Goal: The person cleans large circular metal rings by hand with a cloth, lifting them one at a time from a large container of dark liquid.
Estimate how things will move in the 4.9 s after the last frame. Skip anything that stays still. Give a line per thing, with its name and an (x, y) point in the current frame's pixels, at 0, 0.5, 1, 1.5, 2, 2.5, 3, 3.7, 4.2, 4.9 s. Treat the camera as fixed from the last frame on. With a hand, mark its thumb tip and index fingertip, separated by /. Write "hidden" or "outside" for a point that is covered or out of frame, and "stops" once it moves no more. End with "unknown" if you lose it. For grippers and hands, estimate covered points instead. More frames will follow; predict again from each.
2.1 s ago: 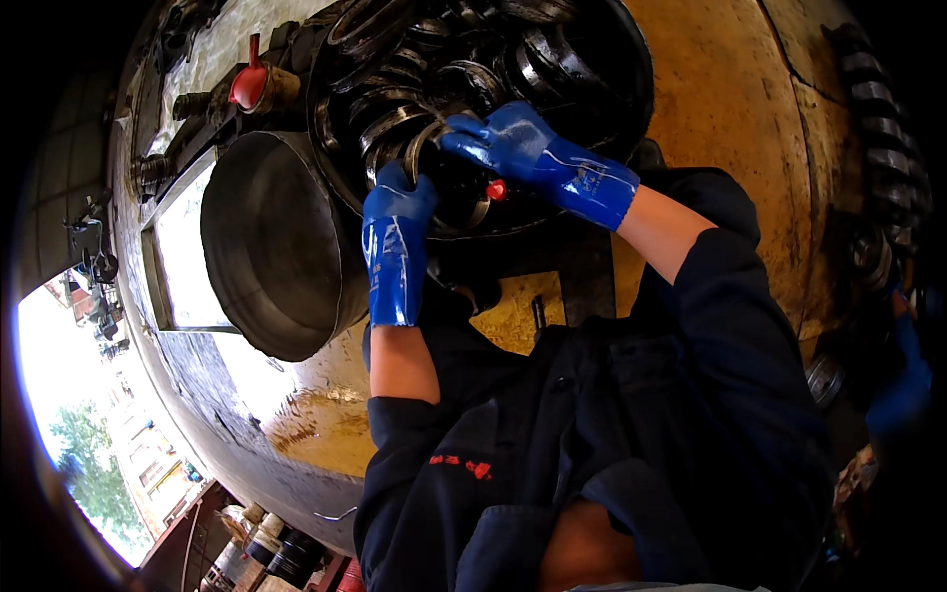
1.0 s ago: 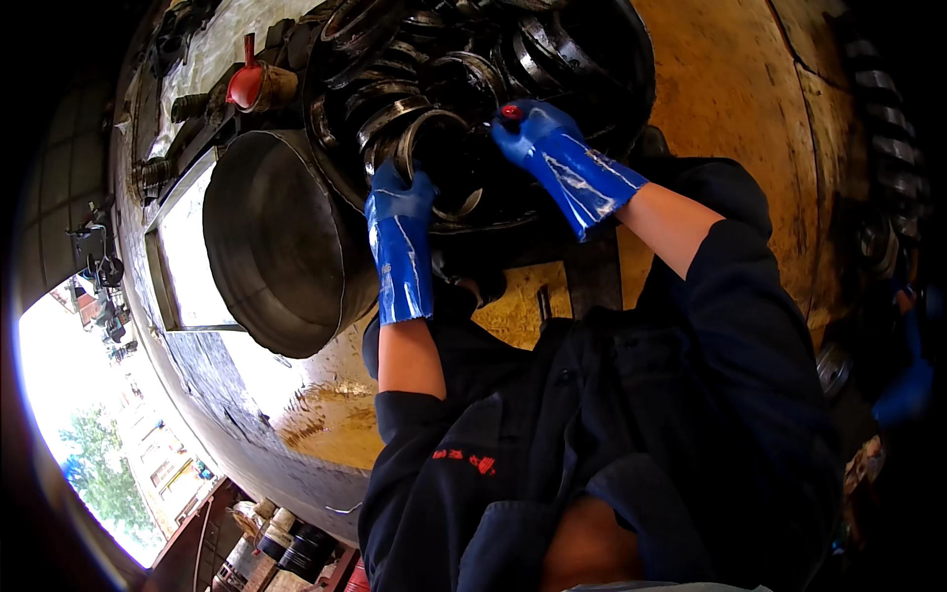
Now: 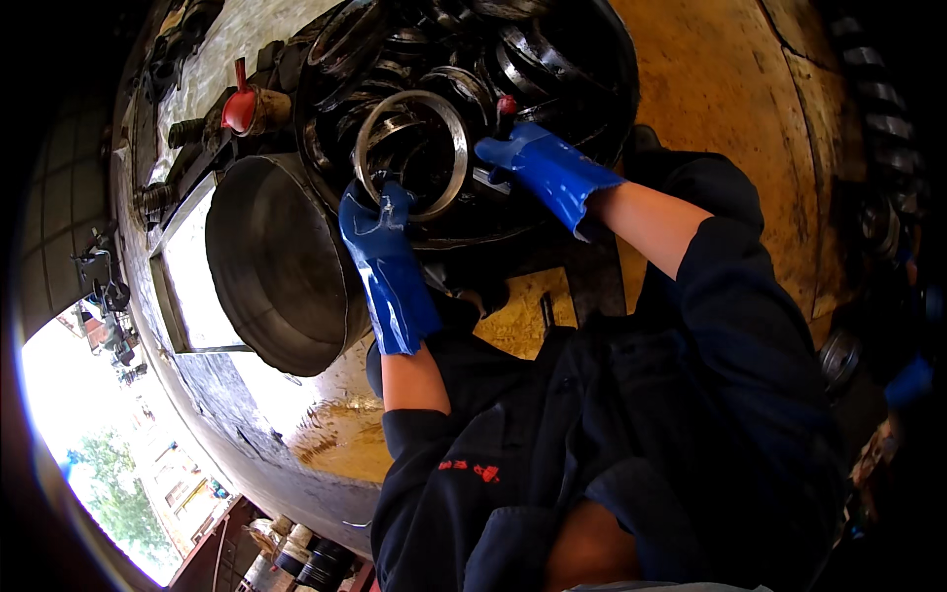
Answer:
shiny steel bearing ring: (413, 155) (424, 145) (443, 187) (412, 177) (441, 168) (445, 171) (444, 176) (446, 171) stops
brush with red-tipped handle: (499, 145) (500, 118) (481, 157) (468, 138) (490, 152) (481, 168) (471, 156) (484, 141) (473, 160) (480, 150)
left hand: (394, 186)/(386, 176) (414, 180)/(389, 166) (412, 185)/(396, 168) (395, 173)/(388, 182) (431, 169)/(422, 179) (434, 168)/(423, 176) (434, 174)/(420, 179) (436, 170)/(428, 176) stops
right hand: (476, 145)/(481, 153) (476, 134)/(498, 126) (473, 163)/(477, 142) (455, 151)/(438, 134) (473, 154)/(485, 165) (481, 178)/(471, 155) (478, 161)/(471, 146) (474, 154)/(478, 149) (470, 173)/(462, 168) (466, 157)/(469, 147)

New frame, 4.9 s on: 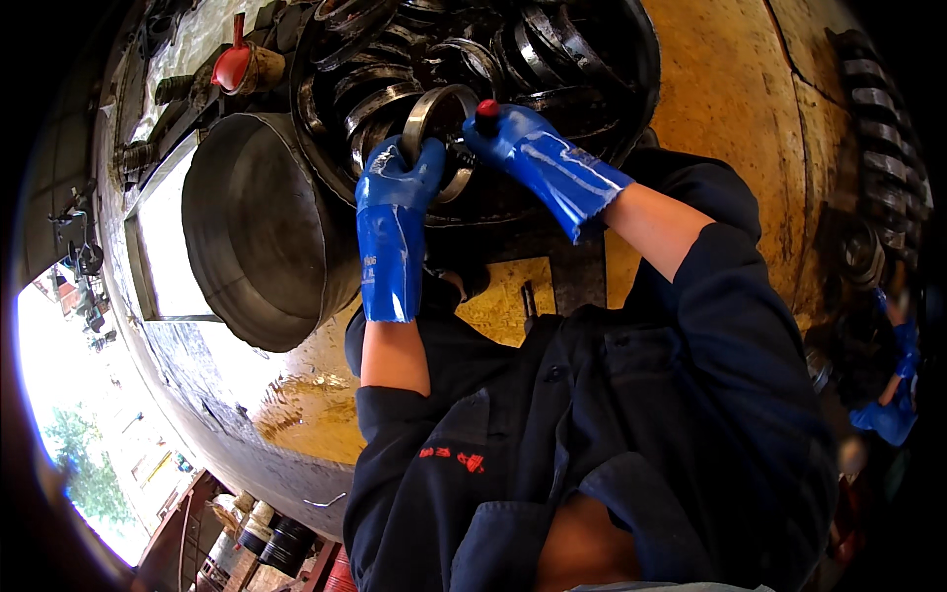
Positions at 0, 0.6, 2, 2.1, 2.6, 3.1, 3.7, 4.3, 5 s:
shiny steel bearing ring: (442, 144) (446, 139) (427, 133) (420, 134) (414, 132) (432, 105) (408, 89) (427, 158) (432, 123)
brush with red-tipped handle: (479, 130) (496, 68) (531, 57) (534, 71) (470, 86) (483, 127) (504, 82) (488, 106) (491, 108)
left hand: (435, 146)/(424, 153) (433, 142)/(427, 149) (408, 160)/(393, 167) (401, 160)/(389, 165) (415, 146)/(401, 154) (430, 128)/(417, 139) (405, 131)/(398, 126) (400, 151)/(389, 150) (413, 127)/(402, 142)
right hand: (464, 136)/(468, 126) (497, 65)/(490, 72) (518, 45)/(515, 66) (502, 69)/(507, 88) (470, 106)/(465, 94) (472, 109)/(477, 124) (470, 96)/(486, 102) (473, 112)/(474, 97) (467, 119)/(471, 119)

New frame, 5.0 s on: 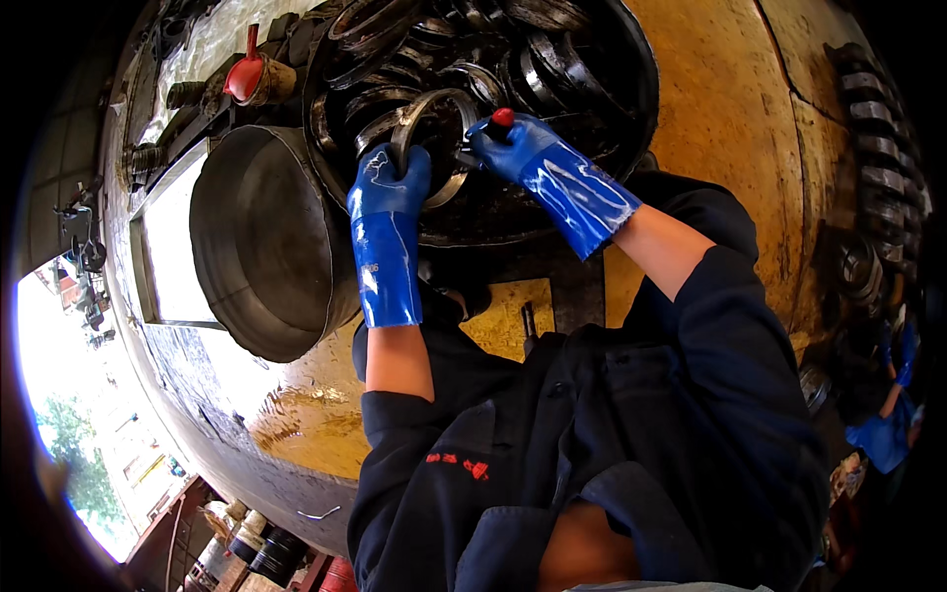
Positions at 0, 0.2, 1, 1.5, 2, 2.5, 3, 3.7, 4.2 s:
shiny steel bearing ring: (435, 148) (427, 152) (418, 145) (439, 154) (389, 144) (398, 160) (452, 171) (408, 175) (397, 163)
brush with red-tipped handle: (491, 135) (471, 160) (488, 131) (483, 92) (500, 151) (534, 176) (541, 153) (519, 169) (518, 174)
left hand: (417, 152)/(406, 166) (412, 162)/(401, 173) (411, 152)/(402, 160) (420, 159)/(407, 171) (375, 157)/(372, 170) (387, 167)/(388, 161) (437, 172)/(436, 169) (396, 175)/(396, 176) (378, 171)/(373, 179)
right hand: (469, 145)/(473, 145) (470, 149)/(475, 159) (490, 130)/(492, 120) (493, 95)/(479, 92) (494, 147)/(495, 153) (515, 185)/(515, 182) (525, 168)/(534, 162) (505, 176)/(516, 169) (511, 185)/(521, 176)

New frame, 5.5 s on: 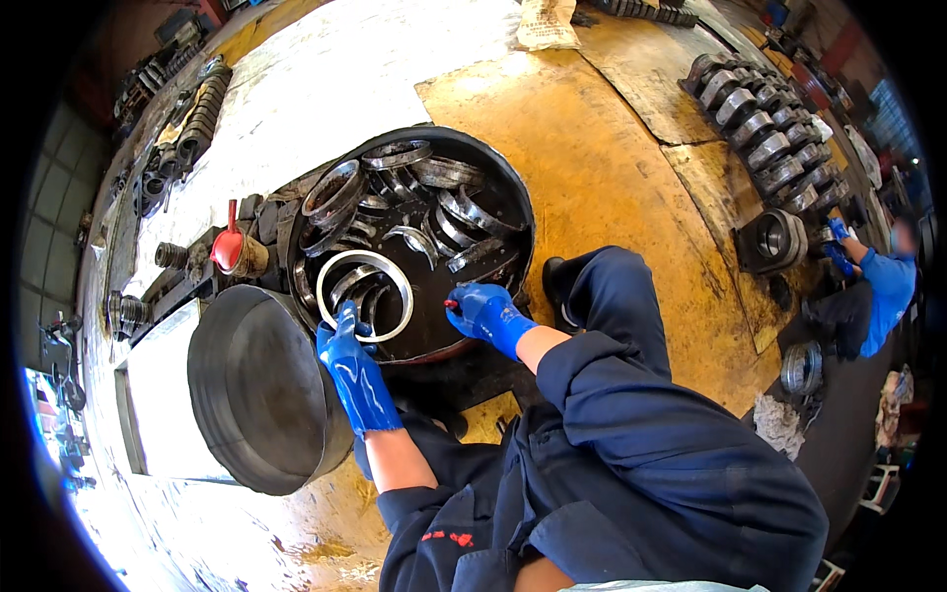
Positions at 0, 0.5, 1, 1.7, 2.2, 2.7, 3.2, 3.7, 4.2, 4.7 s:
shiny steel bearing ring: (364, 296) (366, 296) (369, 294) (349, 323) (341, 241) (483, 123) (541, 131) stops
brush with red-tipped handle: (451, 305) (450, 305) (448, 306) (428, 321) (409, 329) (425, 313) (433, 309) (451, 294) (456, 322) (459, 315)
left hand: (347, 302)/(345, 312) (353, 300)/(351, 312) (361, 297)/(357, 309) (365, 313)/(358, 327) (374, 221)/(366, 220) (507, 96)/(508, 97) (404, 117)/(410, 125) (366, 332)/(356, 332) (371, 325)/(355, 320) (388, 320)/(372, 315)
right hand: (451, 310)/(458, 308) (452, 309)/(459, 309) (449, 311)/(456, 307) (442, 327)/(437, 326) (436, 334)/(437, 332) (456, 332)/(454, 326) (450, 318)/(450, 317) (457, 308)/(464, 305) (459, 324)/(459, 320) (456, 321)/(463, 320)

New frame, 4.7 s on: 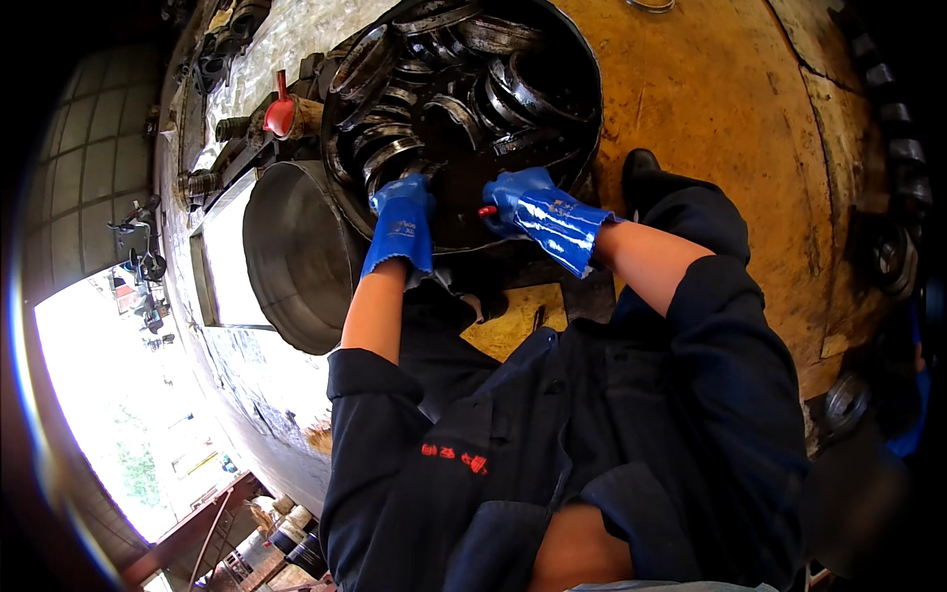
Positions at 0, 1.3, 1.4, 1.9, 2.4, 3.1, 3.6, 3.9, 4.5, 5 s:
brush with red-tipped handle: (490, 212) (475, 214) (478, 214) (468, 206) (473, 198) (437, 151) (447, 159) (445, 193) (455, 207) (464, 178)
oily steel bearing ring: hidden hidden hidden (417, 197) (424, 194) (406, 193) (412, 192) (408, 177) (429, 193) (429, 182)
left hand: (421, 200)/(407, 191) (402, 193)/(395, 190) (400, 192)/(394, 189) (426, 207)/(398, 194) (430, 211)/(415, 198) (401, 216)/(396, 222) (398, 209)/(396, 216) (391, 198)/(395, 202) (411, 202)/(409, 200) (408, 202)/(403, 201)
right hand: (483, 221)/(495, 217) (484, 222)/(491, 217) (485, 223)/(491, 218) (483, 219)/(485, 215) (476, 209)/(482, 203) (425, 156)/(431, 167) (446, 175)/(441, 171) (449, 203)/(442, 197) (449, 187)/(428, 172) (446, 203)/(453, 203)

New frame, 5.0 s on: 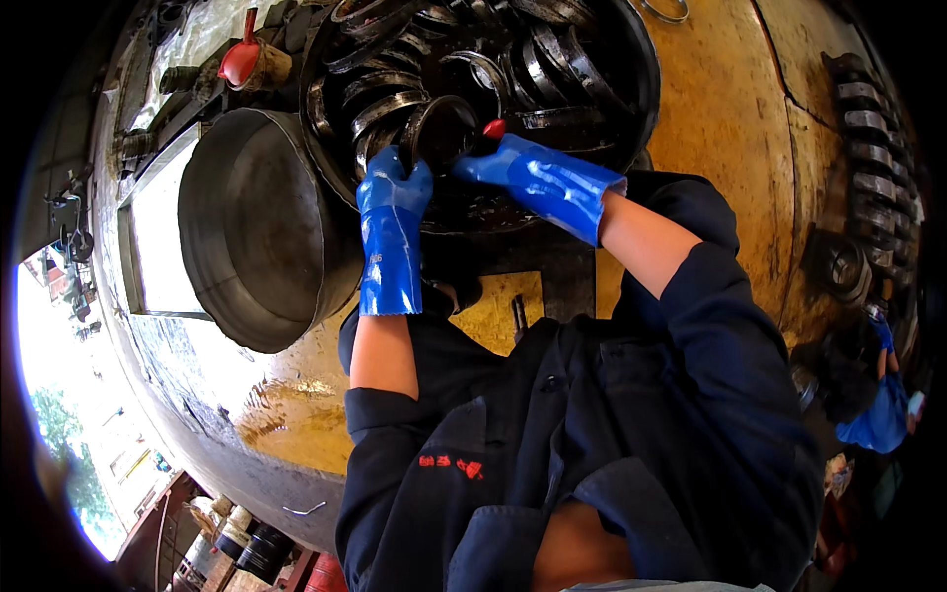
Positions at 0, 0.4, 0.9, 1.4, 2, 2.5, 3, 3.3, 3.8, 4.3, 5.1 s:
brush with red-tipped handle: (482, 147) (480, 167) (468, 171) (480, 151) (471, 147) (486, 141) (507, 85) (492, 103) (523, 111) (521, 76) (533, 96)
oily steel bearing ring: (442, 145) (431, 149) (445, 154) (440, 135) (443, 156) (437, 138) (436, 148) (436, 150) (427, 146) (449, 125) (425, 146)
left hand: (415, 164)/(405, 164) (410, 161)/(405, 159) (420, 166)/(417, 162) (419, 154)/(408, 151) (420, 165)/(411, 164) (416, 155)/(410, 154) (435, 174)/(420, 160) (420, 180)/(413, 159) (398, 179)/(391, 167) (410, 180)/(401, 166) (393, 178)/(390, 162)
right hand: (459, 172)/(462, 173) (466, 160)/(462, 156) (475, 154)/(450, 132) (471, 146)/(460, 148) (464, 148)/(452, 122) (461, 154)/(465, 165) (500, 99)/(503, 102) (472, 123)/(482, 133) (513, 103)/(517, 115) (480, 95)/(482, 96) (523, 74)/(520, 91)

